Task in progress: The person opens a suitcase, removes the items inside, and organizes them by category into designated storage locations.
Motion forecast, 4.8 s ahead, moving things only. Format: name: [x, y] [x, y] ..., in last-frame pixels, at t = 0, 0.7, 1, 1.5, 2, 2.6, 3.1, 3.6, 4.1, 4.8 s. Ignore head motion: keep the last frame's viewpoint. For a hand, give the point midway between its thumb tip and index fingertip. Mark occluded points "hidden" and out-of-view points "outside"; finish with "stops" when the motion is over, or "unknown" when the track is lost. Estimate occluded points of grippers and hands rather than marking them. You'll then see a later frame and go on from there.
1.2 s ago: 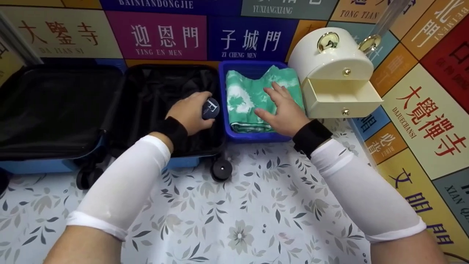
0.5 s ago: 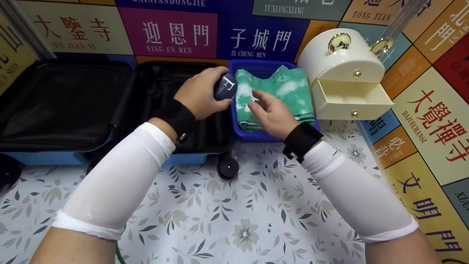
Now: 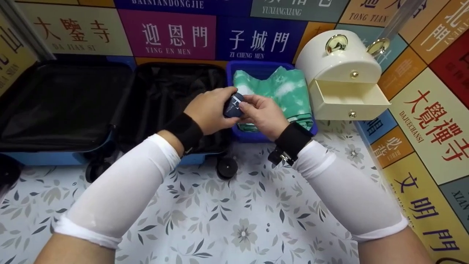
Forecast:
round dark blue compact: [234, 106] [243, 103] [279, 87] [345, 81] [343, 95] [338, 100] [338, 102] [338, 98] stops
left hand: [243, 101] [232, 100] [210, 100] [188, 107] unknown
right hand: [243, 98] [254, 94] [290, 79] [354, 71] [352, 85] [347, 91] [349, 93] [368, 93] [357, 108] unknown

